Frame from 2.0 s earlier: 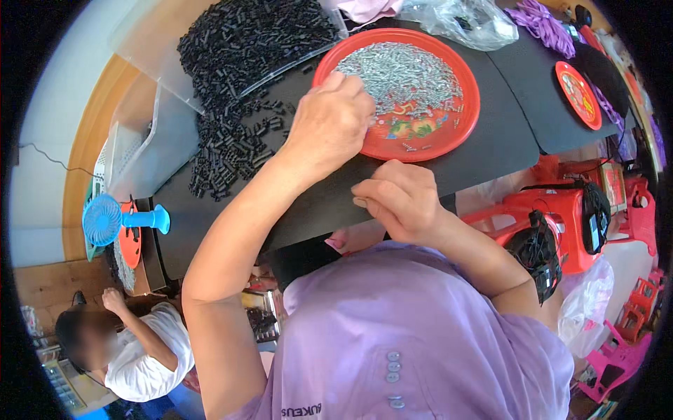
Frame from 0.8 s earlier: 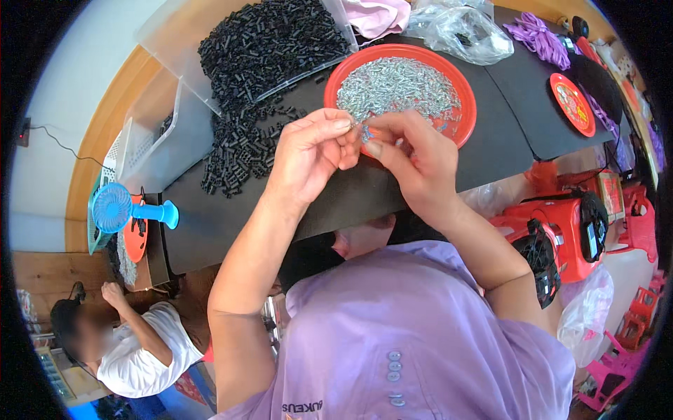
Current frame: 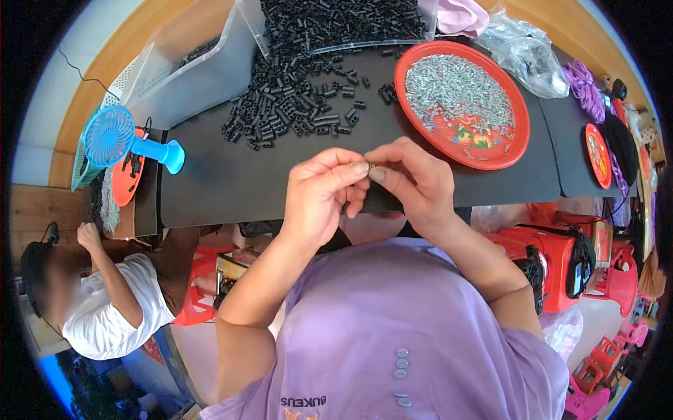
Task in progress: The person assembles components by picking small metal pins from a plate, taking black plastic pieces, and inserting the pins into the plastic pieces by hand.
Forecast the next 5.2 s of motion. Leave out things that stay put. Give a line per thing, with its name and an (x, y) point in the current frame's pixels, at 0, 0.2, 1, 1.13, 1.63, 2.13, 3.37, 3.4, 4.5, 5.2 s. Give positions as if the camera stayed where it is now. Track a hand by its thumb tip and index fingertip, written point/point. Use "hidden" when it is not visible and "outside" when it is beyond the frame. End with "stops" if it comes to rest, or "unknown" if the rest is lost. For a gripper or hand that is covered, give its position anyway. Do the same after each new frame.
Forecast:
small silver metal pin: (369, 165) (369, 167) (397, 147) (397, 149) (387, 147) hidden hidden hidden hidden hidden
black plastic piece: hidden hidden hidden (375, 116) (379, 146) (379, 155) (352, 153) (354, 153) (333, 142) (336, 138)
left hand: (360, 163)/(365, 166) (358, 166)/(363, 170) (367, 101)/(365, 94) (377, 105)/(377, 101) (368, 134)/(377, 138) (364, 150)/(371, 150) (349, 161)/(347, 158) (350, 161)/(348, 158) (331, 146)/(334, 142) (334, 142)/(335, 138)
right hand: (377, 173)/(375, 164) (375, 177)/(373, 167) (405, 154)/(408, 143) (404, 154)/(409, 144) (393, 156)/(397, 148) (390, 163)/(391, 152) (340, 100)/(335, 99) (338, 102)/(334, 100) (328, 98)/(327, 92) (341, 127)/(339, 123)

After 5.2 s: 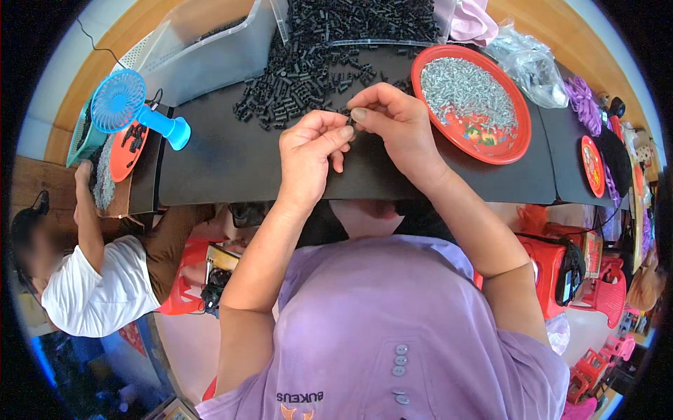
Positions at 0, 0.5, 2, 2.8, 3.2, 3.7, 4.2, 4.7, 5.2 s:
black plastic piece: (350, 123) (350, 127) hidden hidden (347, 128) (348, 129) (350, 134) (352, 139) (357, 146)
black plastic piece: (347, 112) (346, 114) hidden hidden (349, 119) (349, 119) (349, 123) (350, 128) (359, 136)
right hand: (356, 112)/(354, 109) (358, 117)/(355, 111) (360, 125)/(362, 118) (356, 128)/(362, 122) (359, 130)/(354, 119) (361, 126)/(357, 112) (355, 126)/(356, 119) (346, 149)/(351, 123) (351, 145)/(359, 126)

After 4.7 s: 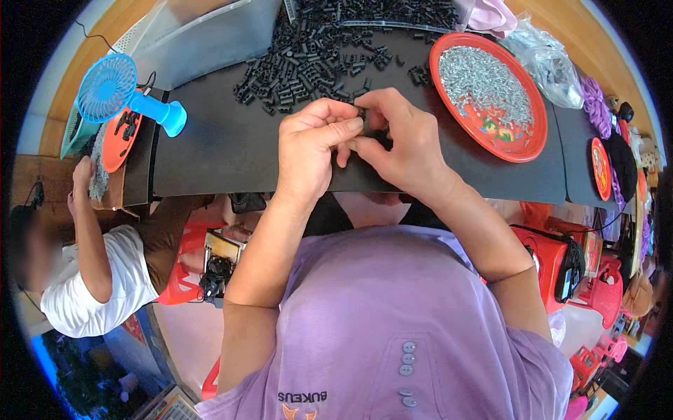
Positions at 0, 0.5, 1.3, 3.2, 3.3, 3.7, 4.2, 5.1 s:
black plastic piece: (363, 114) (373, 124) hidden hidden hidden hidden hidden hidden
black plastic piece: hidden hidden hidden (407, 135) (406, 135) (400, 125) (391, 122) (395, 130)
left hand: (357, 118)/(357, 117) (349, 111)/(359, 116) (253, 20)/(247, 29) (396, 136)/(399, 129) (397, 137)/(399, 131) (393, 124)/(395, 117) (386, 122)/(385, 107) (396, 136)/(395, 111)
right hand: (357, 137)/(364, 110) (364, 133)/(375, 113) (433, 143)/(451, 110) (479, 117)/(479, 111) (480, 117)/(480, 111) (467, 105)/(469, 97) (400, 123)/(398, 114) (412, 126)/(407, 111)

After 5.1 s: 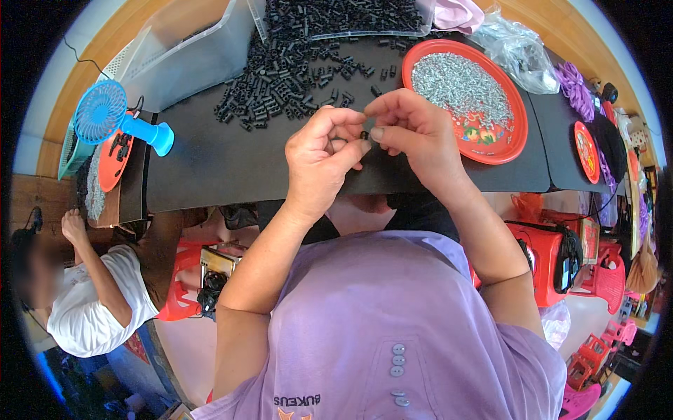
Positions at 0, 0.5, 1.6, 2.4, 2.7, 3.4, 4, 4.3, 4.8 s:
black plastic piece: (364, 135) (371, 144) hidden (372, 132) (354, 120) (346, 118) (348, 119) hidden hidden
left hand: (365, 141)/(362, 118) (364, 145)/(358, 116) (377, 146)/(371, 141) (372, 137)/(368, 133) (353, 125)/(353, 122) (345, 122)/(346, 114) (344, 120)/(346, 116) (347, 125)/(345, 121) (352, 125)/(352, 117)
right hand: (379, 131)/(373, 117) (376, 132)/(371, 111) (380, 132)/(382, 112) (327, 86)/(325, 77) (325, 77)/(322, 69) (358, 98)/(349, 95) (354, 112)/(350, 104) (354, 118)/(355, 109) (362, 118)/(359, 108)

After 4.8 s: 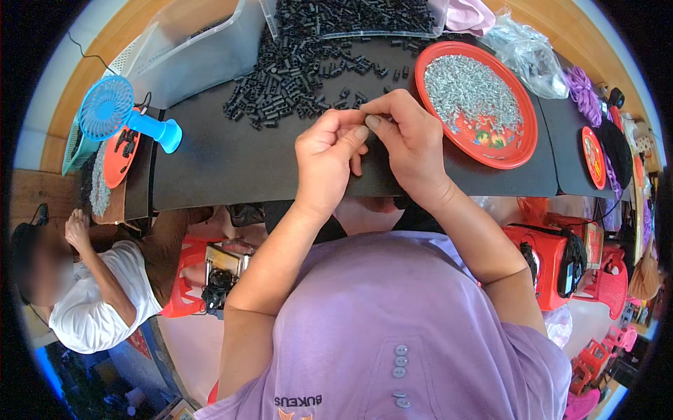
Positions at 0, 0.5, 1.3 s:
right hand: (373, 119)/(371, 110) (373, 121)/(370, 115) (372, 134)/(363, 115)

